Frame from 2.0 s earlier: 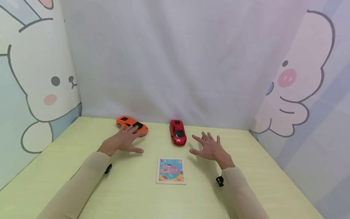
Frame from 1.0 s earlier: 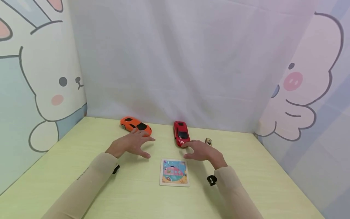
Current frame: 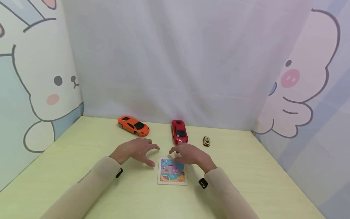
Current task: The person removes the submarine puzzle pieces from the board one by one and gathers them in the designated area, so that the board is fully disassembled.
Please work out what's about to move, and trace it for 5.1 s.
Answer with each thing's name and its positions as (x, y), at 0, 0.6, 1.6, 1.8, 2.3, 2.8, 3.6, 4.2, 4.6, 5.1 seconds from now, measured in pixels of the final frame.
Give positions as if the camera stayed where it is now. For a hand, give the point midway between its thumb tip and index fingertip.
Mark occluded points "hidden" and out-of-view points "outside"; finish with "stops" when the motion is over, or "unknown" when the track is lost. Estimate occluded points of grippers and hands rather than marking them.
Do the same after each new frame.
blue corner puzzle piece with purple mark: (165, 162) (165, 162) (165, 162) (165, 162) (164, 161) (164, 161) (165, 161) (166, 160) (166, 159) (178, 157)
left hand: (155, 160) (157, 164) (160, 168) stops
right hand: (171, 161) (167, 166) (167, 166) (165, 167) (165, 166) (164, 165) (165, 166) (166, 163) (166, 160) (179, 156)

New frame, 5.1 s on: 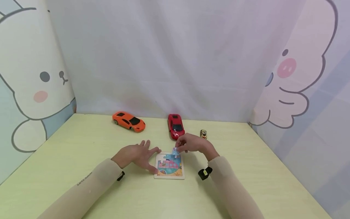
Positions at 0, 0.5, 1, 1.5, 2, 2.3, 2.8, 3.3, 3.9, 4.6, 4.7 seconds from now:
blue corner puzzle piece with purple mark: (176, 152) (187, 155) (193, 157) stops
right hand: (176, 152) (188, 154) (194, 156) (195, 155) (192, 154) (187, 154) (176, 158) (171, 160) stops

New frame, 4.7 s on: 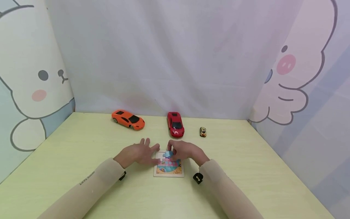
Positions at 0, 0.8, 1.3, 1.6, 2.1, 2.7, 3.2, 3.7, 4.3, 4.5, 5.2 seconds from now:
blue edge puzzle piece: (169, 155) (169, 154) (172, 152) (176, 153) (188, 151) (200, 154) (204, 155) stops
right hand: (169, 158) (170, 156) (175, 154) (178, 155) (191, 153) (203, 155) (206, 155) (205, 154) (203, 154) (202, 153) (191, 154)

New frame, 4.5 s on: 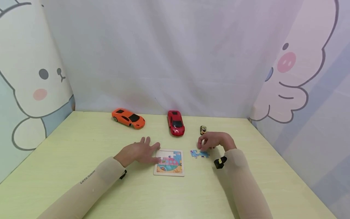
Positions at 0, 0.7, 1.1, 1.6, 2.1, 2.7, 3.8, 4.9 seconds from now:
light blue corner puzzle piece: (177, 155) (177, 155) (177, 155) (177, 155) (177, 155) (176, 154) (195, 153) (218, 155)
right hand: (201, 151) (191, 152) (181, 153) (179, 157) (178, 158) (177, 156) (196, 152) (219, 155)

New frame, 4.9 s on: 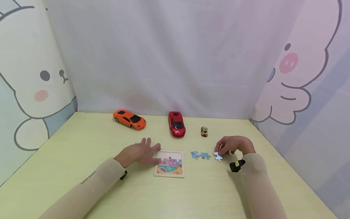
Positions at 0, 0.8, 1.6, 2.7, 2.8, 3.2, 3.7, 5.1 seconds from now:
right hand: (219, 156) (220, 155) (217, 153) (193, 153) (190, 154) (178, 160) (168, 165) (162, 165)

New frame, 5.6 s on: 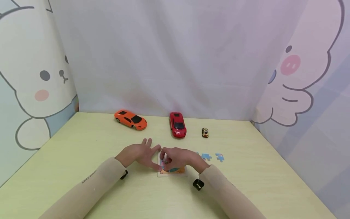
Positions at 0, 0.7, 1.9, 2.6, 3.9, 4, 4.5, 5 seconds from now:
pink and blue puzzle piece: (163, 162) (164, 161) (180, 159) (193, 160) (197, 166) stops
right hand: (162, 166) (163, 163) (181, 160) (195, 162) (198, 166) (198, 166) (196, 165) (185, 166)

